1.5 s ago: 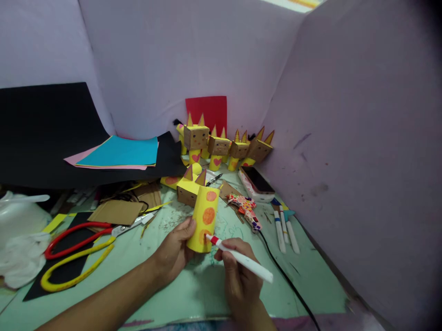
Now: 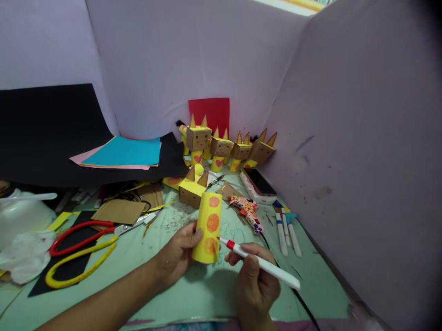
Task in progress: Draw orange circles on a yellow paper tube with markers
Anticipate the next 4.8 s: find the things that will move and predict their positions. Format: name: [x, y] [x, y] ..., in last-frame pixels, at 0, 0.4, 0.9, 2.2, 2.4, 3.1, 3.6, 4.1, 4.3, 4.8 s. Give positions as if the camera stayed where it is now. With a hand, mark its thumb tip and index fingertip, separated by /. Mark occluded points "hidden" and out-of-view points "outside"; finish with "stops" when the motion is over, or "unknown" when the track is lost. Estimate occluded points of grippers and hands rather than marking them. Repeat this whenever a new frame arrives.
white marker with red collar: [258, 262] [260, 265] [251, 261] [249, 263] [247, 265] [252, 262] [252, 262] [249, 261] [247, 264] [245, 268]
right hand: [249, 257]/[242, 251] [252, 258]/[240, 257] [239, 256]/[231, 255] [235, 256]/[228, 258] [234, 258]/[228, 261] [238, 255]/[231, 261] [238, 256]/[231, 259] [235, 257]/[228, 257] [232, 258]/[226, 259] [230, 261]/[224, 262]

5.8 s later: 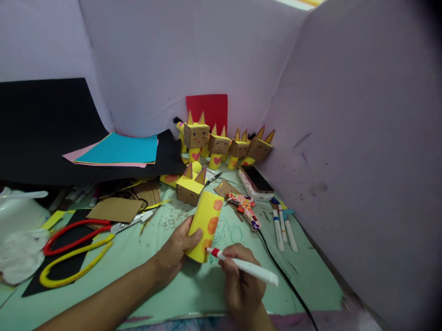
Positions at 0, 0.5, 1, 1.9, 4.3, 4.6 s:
white marker with red collar: [242, 265] [244, 261] [256, 259] [239, 260] [224, 194] [226, 196]
right hand: [228, 260]/[223, 260] [230, 258]/[222, 259] [245, 253]/[241, 244] [226, 255]/[219, 252] [232, 186]/[230, 179] unknown

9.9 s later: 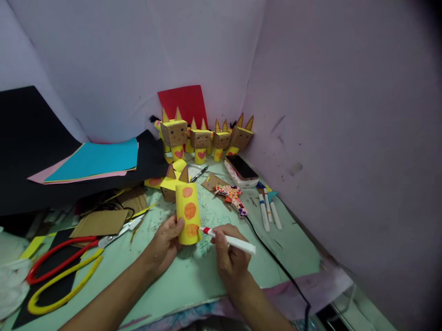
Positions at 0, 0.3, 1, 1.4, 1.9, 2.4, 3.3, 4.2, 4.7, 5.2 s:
white marker with red collar: [228, 239] [227, 238] [223, 240] [224, 240] [221, 243] [217, 246] [224, 237] stops
right hand: [219, 233]/[212, 236] [218, 232]/[210, 235] [214, 235]/[206, 239] [216, 233]/[207, 237] [211, 237]/[204, 240] [207, 239]/[199, 245] [216, 231]/[210, 239] [215, 234]/[208, 241] [217, 231]/[210, 239] [216, 231]/[209, 237]

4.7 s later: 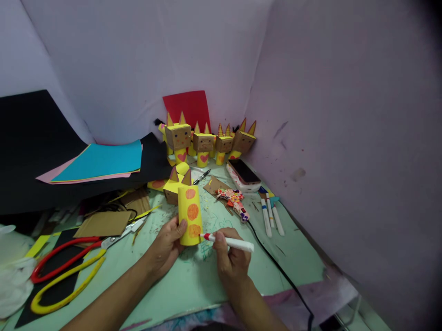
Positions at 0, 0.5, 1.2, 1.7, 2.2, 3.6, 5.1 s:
white marker with red collar: [227, 242] [227, 242] [225, 242] [219, 247] [225, 245] stops
right hand: [219, 235]/[212, 243] [218, 235]/[212, 241] [215, 237]/[207, 241] [209, 241]/[203, 246] [216, 239]/[209, 245] stops

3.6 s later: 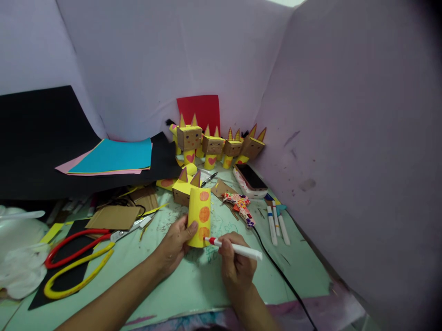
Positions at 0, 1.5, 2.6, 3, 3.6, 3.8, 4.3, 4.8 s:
white marker with red collar: [233, 247] [233, 246] [236, 246] [243, 248] [234, 254] [233, 251] [232, 250] [247, 248]
right hand: [224, 241]/[217, 246] [224, 239]/[216, 245] [228, 238]/[220, 244] [234, 242]/[225, 248] [224, 246]/[217, 254] [223, 246]/[217, 250] [221, 244]/[215, 249] [237, 240]/[227, 248]

